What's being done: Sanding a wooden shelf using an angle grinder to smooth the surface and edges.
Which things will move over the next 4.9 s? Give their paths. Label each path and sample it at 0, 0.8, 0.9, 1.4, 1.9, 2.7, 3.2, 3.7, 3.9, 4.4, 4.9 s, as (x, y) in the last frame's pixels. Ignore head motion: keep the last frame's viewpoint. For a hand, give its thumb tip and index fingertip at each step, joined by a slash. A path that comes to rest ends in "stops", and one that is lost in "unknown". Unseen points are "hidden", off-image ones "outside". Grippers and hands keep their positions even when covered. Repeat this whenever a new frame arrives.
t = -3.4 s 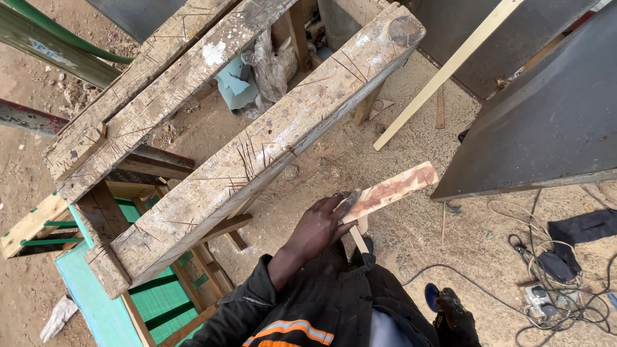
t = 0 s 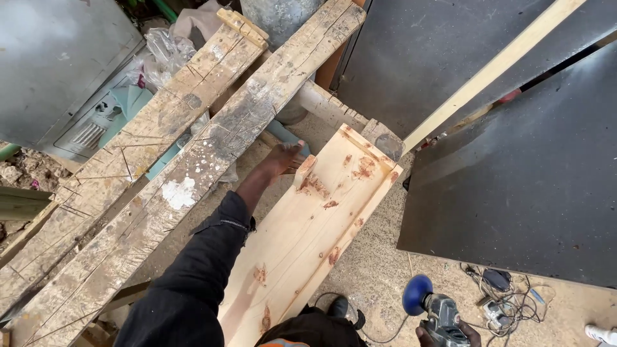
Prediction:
pine wooden shelf with brackets: (299, 236) (242, 310) stops
angle grinder with blue sanding disc: (442, 316) (452, 277) (470, 260) (472, 242) (446, 212) (445, 208) (456, 191) (439, 206) (440, 200) (446, 197) (445, 208)
left hand: (304, 141)/(304, 153) (348, 314)/(333, 330) (353, 310)/(338, 291) (309, 315)/(290, 300) (290, 321)/(279, 291) stops
right hand: (423, 327)/(460, 322) (447, 269)/(443, 256) (469, 265)/(459, 247) (452, 253)/(465, 232) (432, 226)/(438, 195) (432, 219)/(432, 190) (438, 199)/(442, 184) (426, 219)/(425, 193) (425, 212)/(425, 193) (431, 209)/(436, 188) (433, 219)/(433, 190)

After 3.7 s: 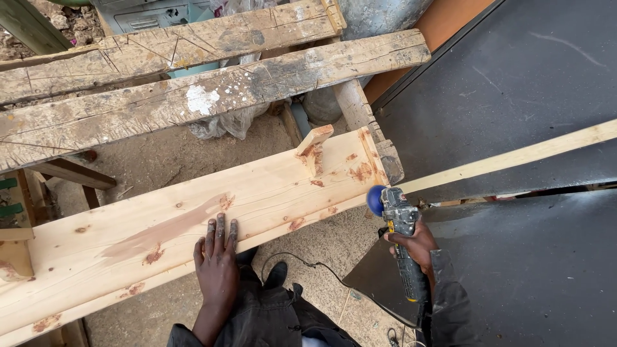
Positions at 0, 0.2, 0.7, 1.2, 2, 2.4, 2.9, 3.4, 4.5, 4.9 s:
angle grinder with blue sanding disc: (402, 231) (406, 227) (412, 227) (406, 236) (414, 234) (428, 234) (406, 234) (371, 253) (331, 264) (328, 271)
left hand: (223, 257)/(234, 221) (223, 257)/(233, 221) (221, 256)/(231, 221) (224, 258)/(234, 221) (222, 257)/(233, 223) (223, 256)/(233, 223) (225, 251)/(234, 222) (225, 254)/(233, 224) (15, 321)/outside outside
right hand: (386, 235)/(397, 216) (388, 229)/(397, 216) (395, 229)/(408, 217) (392, 238)/(404, 218) (397, 235)/(404, 224) (409, 233)/(421, 224) (388, 236)/(399, 223) (355, 259)/(376, 223) (316, 276)/(341, 230) (308, 280)/(334, 241)

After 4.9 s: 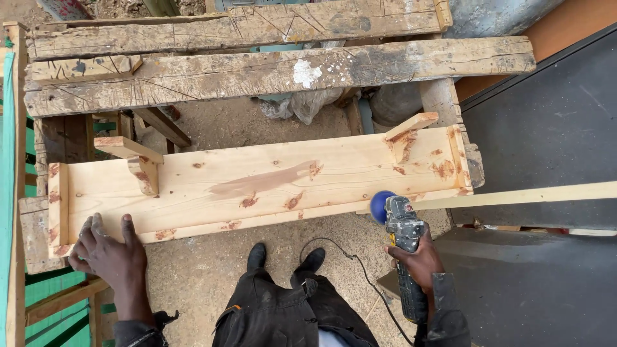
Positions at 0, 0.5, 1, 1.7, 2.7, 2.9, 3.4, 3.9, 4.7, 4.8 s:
pine wooden shelf with brackets: (272, 183) (271, 181) (273, 181) (272, 182) (267, 181) (267, 181) (261, 179) (257, 179) (250, 181) (249, 180)
angle grinder with blue sanding disc: (406, 244) (413, 246) (384, 245) (418, 243) (350, 245) (336, 248) (314, 248) (340, 247) (286, 250) (304, 250)
left hand: (127, 217)/(97, 217) (72, 200)/(31, 210) (62, 199)/(44, 206) (60, 198)/(42, 205) (57, 200)/(46, 207) (57, 198)/(46, 210) (53, 198)/(50, 212) (50, 198)/(47, 212) (49, 202)/(39, 205) (49, 202)/(39, 204)
right hand: (388, 247)/(414, 218) (392, 245)/(397, 242) (364, 246)/(396, 217) (396, 241)/(423, 229) (329, 250)/(369, 217) (313, 254)/(357, 219) (292, 256)/(333, 218) (314, 253)/(367, 225) (262, 259)/(296, 222) (277, 256)/(331, 221)

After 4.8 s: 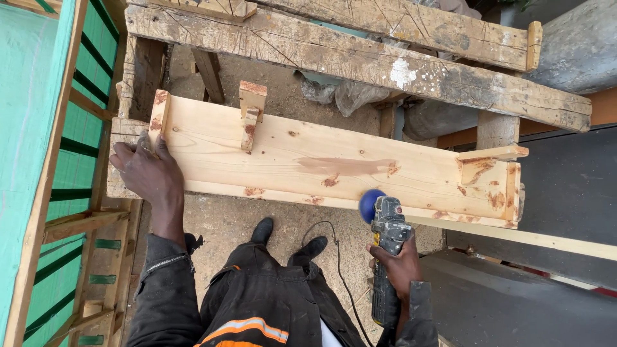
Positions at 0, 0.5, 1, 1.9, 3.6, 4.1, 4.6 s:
pine wooden shelf with brackets: (339, 166) (339, 165) (337, 165) (342, 166) (348, 177) stops
angle grinder with blue sanding disc: (389, 246) (350, 238) (423, 247) (380, 251) hidden hidden (365, 316)
left hand: (157, 135)/(144, 134) (159, 129)/(144, 135) (157, 133)/(144, 136) (162, 135)/(140, 137) (332, 238)/(345, 219) (304, 249)/(327, 224) (182, 209)/(178, 185)
right hand: (368, 246)/(416, 225) (331, 241)/(369, 207) (404, 243)/(420, 238) (361, 254)/(402, 230) unknown

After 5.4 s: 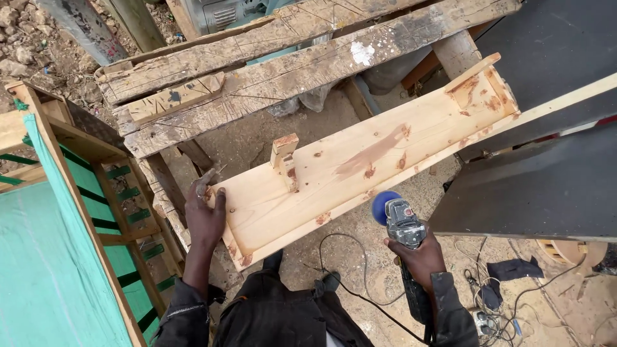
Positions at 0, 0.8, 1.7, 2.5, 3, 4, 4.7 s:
angle grinder with blue sanding disc: (409, 241) (404, 226) (406, 216) (397, 221) (406, 218) (359, 244) (351, 250)
left hand: (220, 188)/(212, 170) (217, 197)/(212, 183) (215, 197)/(211, 184) (217, 195)/(213, 181) (215, 194)/(206, 182) stops
right hand: (387, 241)/(408, 223) (377, 215)/(387, 215) (381, 206)/(388, 206) (371, 216)/(376, 216) (383, 210)/(389, 209) (336, 241)/(354, 215) (325, 250)/(342, 226)

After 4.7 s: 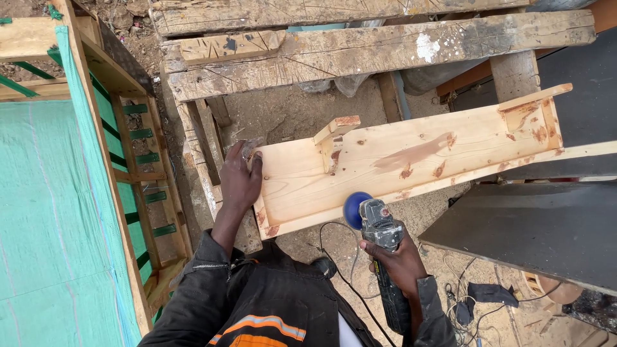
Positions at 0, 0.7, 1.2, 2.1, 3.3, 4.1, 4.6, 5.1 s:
angle grinder with blue sanding disc: (386, 248) (375, 249) (389, 247) (399, 246) (436, 285) (409, 233) (384, 234) (325, 313)
left hand: (257, 156)/(246, 143) (256, 157)/(246, 144) (257, 157)/(245, 142) (258, 156)/(246, 145) (363, 236)/(381, 216) (342, 271)/(332, 267) (409, 301)/(387, 253) (352, 313)/(326, 316)
right hand: (362, 242)/(378, 221) (352, 247)/(367, 224) (366, 242)/(385, 221) (377, 241)/(397, 220) (418, 282)/(424, 283) (389, 248)/(405, 228) (368, 259)/(387, 215) outside/(351, 309)

